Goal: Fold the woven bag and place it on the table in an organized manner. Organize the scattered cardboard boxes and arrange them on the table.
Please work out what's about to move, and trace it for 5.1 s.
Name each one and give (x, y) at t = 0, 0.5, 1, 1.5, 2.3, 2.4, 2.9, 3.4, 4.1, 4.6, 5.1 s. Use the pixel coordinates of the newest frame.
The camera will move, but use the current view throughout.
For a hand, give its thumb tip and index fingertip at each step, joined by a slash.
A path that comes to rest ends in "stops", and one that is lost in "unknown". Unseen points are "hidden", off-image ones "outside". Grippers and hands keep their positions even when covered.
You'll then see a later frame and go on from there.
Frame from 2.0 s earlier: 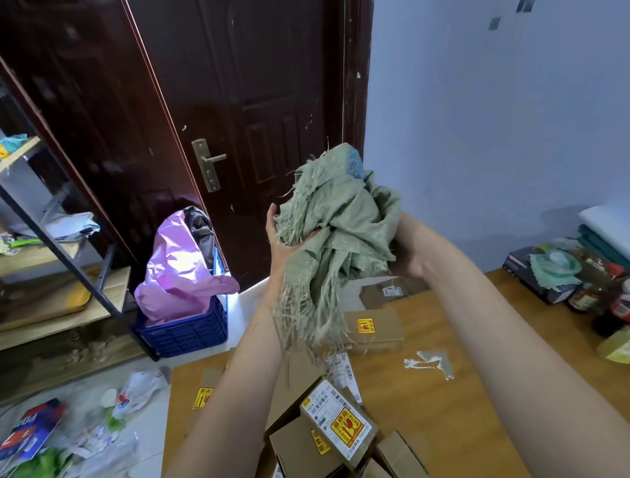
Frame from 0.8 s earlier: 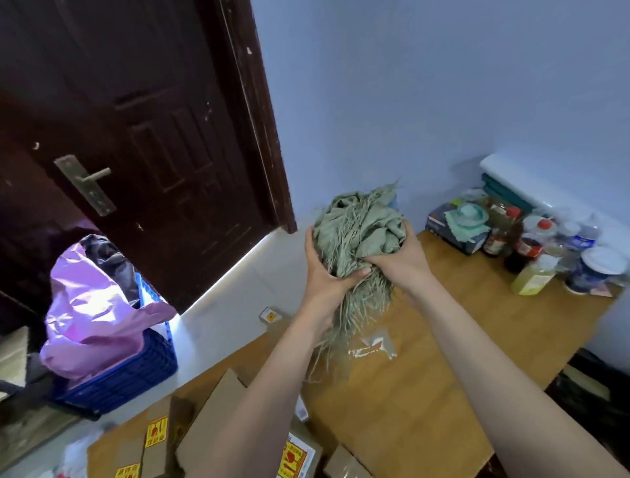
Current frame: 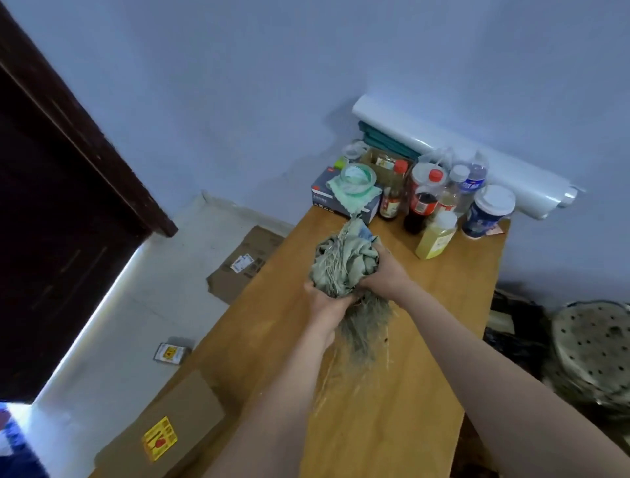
green woven bag: (346, 268) (365, 237) (367, 232) (378, 248) hidden hidden hidden hidden hidden hidden hidden
left hand: (362, 293)/(324, 280) (380, 259)/(347, 248) (377, 260)/(344, 235) (279, 281)/(273, 265) outside outside outside outside outside outside outside
right hand: (354, 283)/(370, 243) (387, 246)/(399, 221) (386, 247)/(413, 213) (290, 276)/(307, 251) outside outside outside outside outside outside outside

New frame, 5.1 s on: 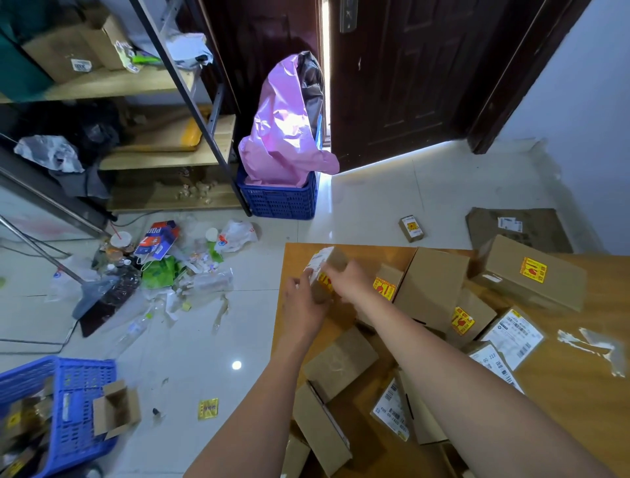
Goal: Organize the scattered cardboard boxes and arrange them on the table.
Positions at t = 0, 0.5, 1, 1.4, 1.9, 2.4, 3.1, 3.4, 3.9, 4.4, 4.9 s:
small cardboard box with white label: (326, 271) (312, 272) (303, 269) (300, 266) stops
small cardboard box with white label and yellow sticker: (382, 291) (382, 291) (382, 291) (382, 291) (382, 291) (382, 291) (382, 291) (382, 291) (381, 300) (377, 294) (364, 276)
left hand: (333, 299)/(311, 269) (307, 282)/(288, 268) (288, 271)/(286, 268) (285, 265)/(287, 266) (279, 267)/(285, 270) (281, 266)/(288, 271) (282, 265)/(285, 270) (285, 259)/(274, 254) (348, 283)/(350, 270) (353, 297)/(356, 288) (337, 286)/(340, 275)
right hand: (324, 260)/(338, 266) (322, 273)/(322, 262) (308, 276)/(312, 266) (305, 272)/(308, 264) (300, 272)/(302, 262) (301, 272)/(304, 263) (302, 268)/(320, 258) (321, 253)/(338, 246) (369, 280)/(396, 260) (360, 291)/(400, 267) (368, 275)/(380, 269)

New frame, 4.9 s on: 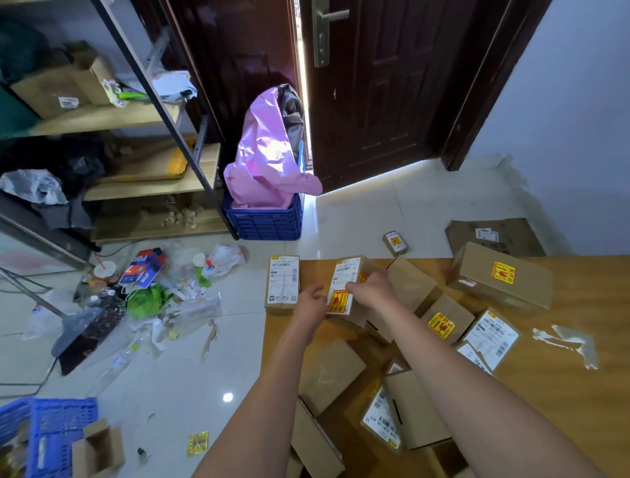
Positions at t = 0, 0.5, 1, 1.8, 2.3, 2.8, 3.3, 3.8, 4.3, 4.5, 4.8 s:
small cardboard box with white label and yellow sticker: (346, 287) (335, 292) (329, 287) (321, 281) (319, 283) (319, 282) (316, 283) stops
left hand: (321, 297)/(324, 287) (324, 299)/(316, 291) (320, 295)/(308, 285) (286, 288)/(275, 272) (291, 293)/(272, 269) stops
right hand: (350, 285)/(361, 279) (344, 303)/(368, 268) (333, 296)/(336, 292) (327, 284)/(332, 282) (326, 287)/(331, 285) (329, 286)/(328, 284) (325, 287)/(323, 284) stops

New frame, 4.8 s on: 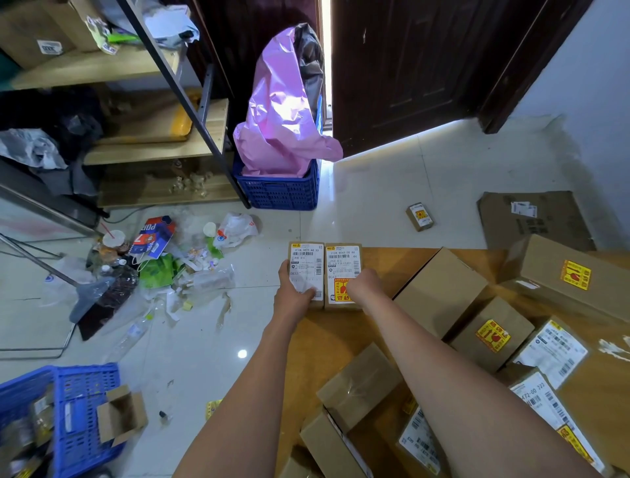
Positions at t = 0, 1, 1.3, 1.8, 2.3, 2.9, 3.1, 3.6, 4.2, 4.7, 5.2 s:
large plain cardboard box: (441, 292) (441, 292) (441, 292) (441, 292) (440, 289) (449, 293) (462, 296) (476, 307) stops
small cardboard box with white label: (359, 386) (359, 386) (359, 386) (363, 383) (366, 378) (377, 352) (386, 351) (394, 325) (395, 305) (402, 287) (389, 277)
left hand: (314, 290)/(289, 261) (365, 288)/(347, 262) (366, 345)/(353, 316) (380, 412)/(357, 350) (388, 417)/(363, 343) (403, 364)/(360, 308) (407, 355)/(364, 304) (393, 309)/(378, 299) (374, 293)/(388, 293) (338, 283)/(334, 266) (330, 283)/(299, 251)
right hand: (352, 285)/(347, 276) (410, 280)/(410, 276) (396, 327)/(397, 315) (368, 362)/(380, 350) (408, 329)/(403, 300) (422, 322)/(404, 291) (435, 326)/(417, 299) (433, 307)/(429, 287) (402, 290)/(396, 292) (406, 281)/(419, 272) (391, 271)/(398, 264)

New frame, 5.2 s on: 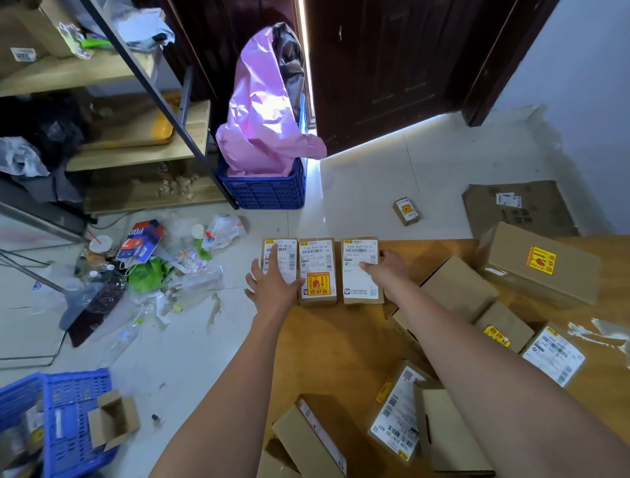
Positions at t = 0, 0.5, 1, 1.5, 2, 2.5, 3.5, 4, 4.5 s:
small cardboard box with white label: (309, 440) (309, 440) (309, 440) (309, 440) (309, 440) (309, 440) (319, 427) (319, 420) (346, 403)
taped cardboard box with torn label: (276, 465) (276, 465) (276, 465) (276, 465) (276, 465) (276, 465) (276, 465) (275, 477) (298, 456)
left hand: (303, 277)/(271, 247) (308, 279)/(276, 249) (307, 278)/(276, 250) (308, 278)/(276, 249) (309, 279)/(274, 250) (292, 289)/(268, 265) (261, 439)/(257, 398) outside/(268, 435) (294, 438)/(297, 421)
right hand: (362, 263)/(370, 257) (359, 261)/(368, 256) (358, 261)/(364, 258) (358, 262)/(364, 260) (356, 264)/(378, 259) (348, 269)/(371, 256) (279, 437)/(309, 378) (296, 423)/(293, 391) (308, 413)/(314, 378)

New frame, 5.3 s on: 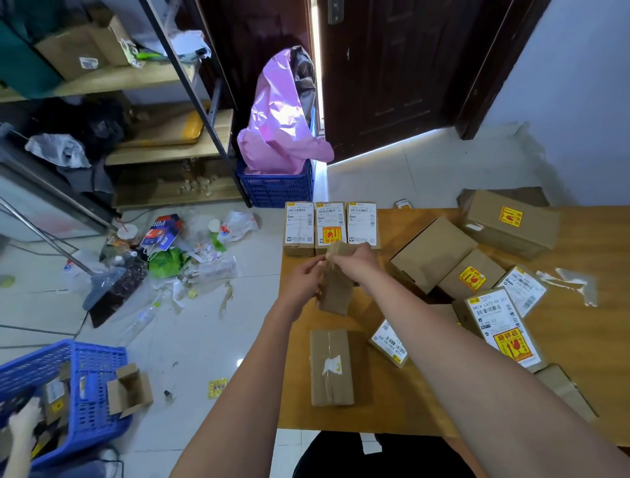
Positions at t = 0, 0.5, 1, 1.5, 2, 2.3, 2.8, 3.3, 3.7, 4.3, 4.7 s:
small cardboard box with white label: (338, 279) (315, 276) (308, 276) (297, 278) stops
taped cardboard box with torn label: (332, 368) (332, 368) (332, 368) (332, 368) (332, 368) (332, 368) (332, 368) (332, 368) (332, 368) (342, 338) (348, 308)
left hand: (321, 259)/(327, 254) (311, 274)/(304, 268) (300, 279)/(297, 274) (289, 280)/(286, 276) (288, 278)/(285, 274) (288, 276)/(282, 270) (285, 273)/(276, 266) (308, 292)/(308, 291) (316, 336)/(306, 338) (353, 315)/(340, 317) (351, 287)/(339, 284)
right hand: (327, 252)/(352, 248) (331, 266)/(339, 257) (318, 276)/(322, 271) (308, 283)/(312, 278) (307, 280)/(311, 276) (308, 278)/(313, 274) (312, 274)/(318, 271) (326, 285)/(337, 284) (339, 316)/(345, 319) (333, 295)/(344, 302) (350, 255)/(356, 285)

